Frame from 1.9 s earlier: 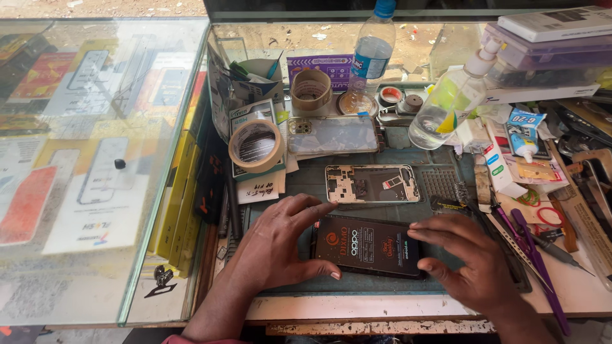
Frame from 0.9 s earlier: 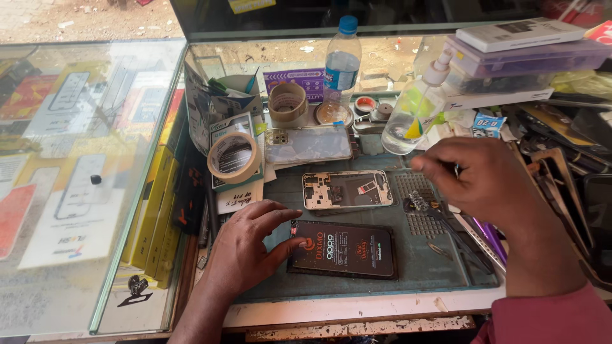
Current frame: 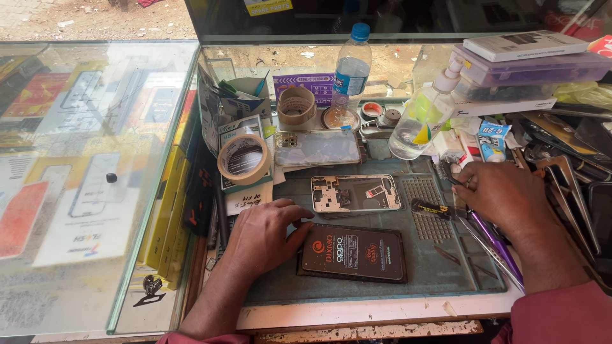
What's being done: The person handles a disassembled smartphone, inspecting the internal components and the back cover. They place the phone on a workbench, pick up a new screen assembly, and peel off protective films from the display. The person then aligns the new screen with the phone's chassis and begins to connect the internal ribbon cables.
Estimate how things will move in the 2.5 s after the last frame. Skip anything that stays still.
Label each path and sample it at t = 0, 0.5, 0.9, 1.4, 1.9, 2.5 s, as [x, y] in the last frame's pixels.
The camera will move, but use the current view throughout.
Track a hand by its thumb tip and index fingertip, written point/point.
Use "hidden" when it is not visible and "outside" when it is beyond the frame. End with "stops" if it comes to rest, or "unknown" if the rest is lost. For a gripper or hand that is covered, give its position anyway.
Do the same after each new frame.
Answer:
right hand: [456, 193]/[467, 182] [427, 185]/[430, 176] [426, 163]/[429, 161] [434, 153]/[436, 147] [415, 172]/[419, 167] [407, 174]/[411, 172]

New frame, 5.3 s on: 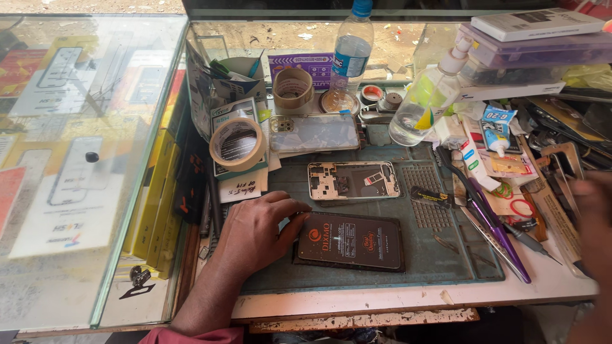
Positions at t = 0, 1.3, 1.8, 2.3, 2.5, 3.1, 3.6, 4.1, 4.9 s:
left hand: [308, 220]/[306, 212] [314, 268]/[311, 202] [313, 270]/[309, 204] [313, 271]/[309, 205] [312, 271]/[308, 205] [308, 270]/[308, 204] [311, 272]/[312, 203] [320, 275]/[312, 203] [323, 277]/[308, 199]
right hand: [533, 206]/[544, 201] [431, 161]/[438, 154] outside outside outside [373, 200]/[376, 189] [373, 197]/[372, 190] [382, 186]/[373, 184] [409, 168]/[409, 163]

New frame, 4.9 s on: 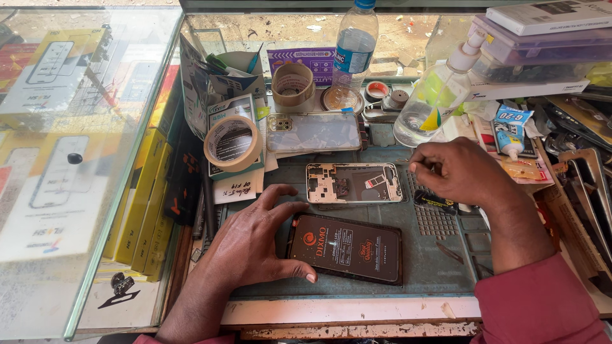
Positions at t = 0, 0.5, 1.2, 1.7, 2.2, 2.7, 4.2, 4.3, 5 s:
phone in clear case: [314, 133] [314, 133] [314, 133] [314, 133] [314, 133] [327, 130] [331, 128] stops
left hand: [315, 289]/[304, 204] [314, 290]/[306, 208] [314, 279]/[302, 206] [314, 279]/[302, 205] [306, 218]/[288, 180] [307, 162]/[316, 109] [310, 160]/[312, 115] [312, 159]/[312, 115] [314, 162]/[314, 110]
right hand: [413, 173]/[414, 166] [406, 173]/[405, 172] [419, 157]/[417, 153] [422, 158]/[423, 153] [412, 163]/[414, 158] [408, 168]/[407, 159] [407, 172]/[403, 161] [407, 172]/[404, 161] [387, 200]/[380, 158]

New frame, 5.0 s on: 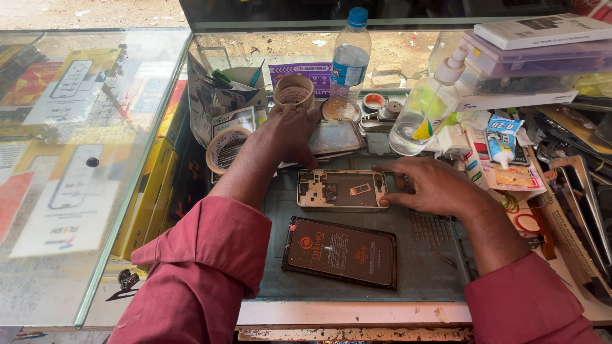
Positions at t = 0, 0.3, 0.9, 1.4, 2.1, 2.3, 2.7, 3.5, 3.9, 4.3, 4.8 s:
phone in clear case: [330, 137] [328, 141] [325, 122] [318, 113] [317, 117] [320, 128] [325, 144] [314, 145] stops
left hand: [311, 168]/[311, 120] [309, 170]/[320, 119] [308, 159]/[316, 105] [301, 152]/[310, 90] [298, 155]/[312, 96] [303, 161]/[316, 109] [306, 173]/[321, 123] [310, 170]/[307, 142] [251, 146]/[257, 130] [238, 160]/[242, 152] [270, 253]/[269, 244]
right hand: [379, 204]/[373, 164] [383, 207]/[377, 168] [381, 207]/[376, 169] [382, 205]/[375, 169] [381, 207]/[376, 168] [381, 207]/[376, 169] [384, 206]/[376, 169] [455, 126]/[452, 140] [428, 152]/[437, 153] [421, 153]/[431, 158] [416, 153]/[423, 161]

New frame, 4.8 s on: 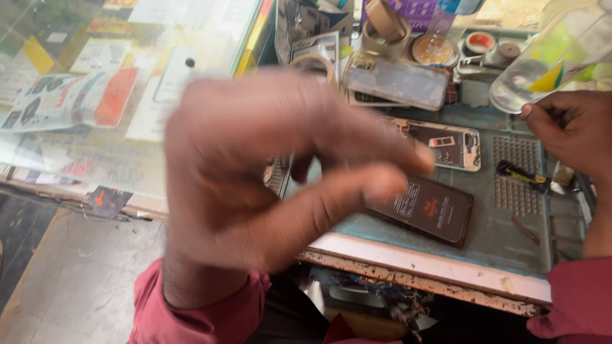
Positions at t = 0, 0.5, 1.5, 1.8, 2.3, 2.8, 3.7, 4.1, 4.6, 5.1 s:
left hand: [391, 172]/[391, 162] [344, 297]/[347, 289] [330, 311]/[331, 279] [330, 284]/[340, 262] [348, 276]/[346, 264] [343, 290]/[338, 276] [365, 333]/[351, 304] [381, 234]/[386, 213] [385, 118]/[384, 113] [380, 138]/[378, 131]
right hand: [522, 107]/[527, 118] [525, 111]/[525, 124] [520, 110]/[523, 118] [517, 109]/[518, 117] [503, 110]/[506, 119] [502, 112]/[515, 115] [494, 123]/[502, 121] [483, 130]/[489, 128] [496, 105]/[503, 101] [480, 121]/[485, 117]

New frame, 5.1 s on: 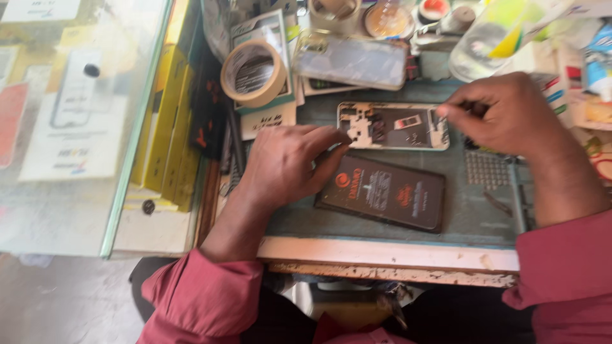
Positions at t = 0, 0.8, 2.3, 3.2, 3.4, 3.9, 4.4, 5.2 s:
smartphone with new DIXMO screen: [382, 192] [382, 192] [382, 192] [381, 203] [381, 202] [381, 203] [381, 204] [376, 210]
left hand: [346, 148]/[343, 140] [335, 231]/[335, 150] [324, 178]/[325, 160] [335, 216]/[336, 161] [332, 229]/[342, 161] [329, 231]/[342, 160] [322, 234]/[339, 161] [318, 231]/[334, 166]
right hand: [446, 114]/[450, 109] [432, 144]/[438, 142] [438, 139]/[442, 136] [439, 137]/[440, 133] [439, 137]/[439, 132] [437, 137]/[438, 135] stops

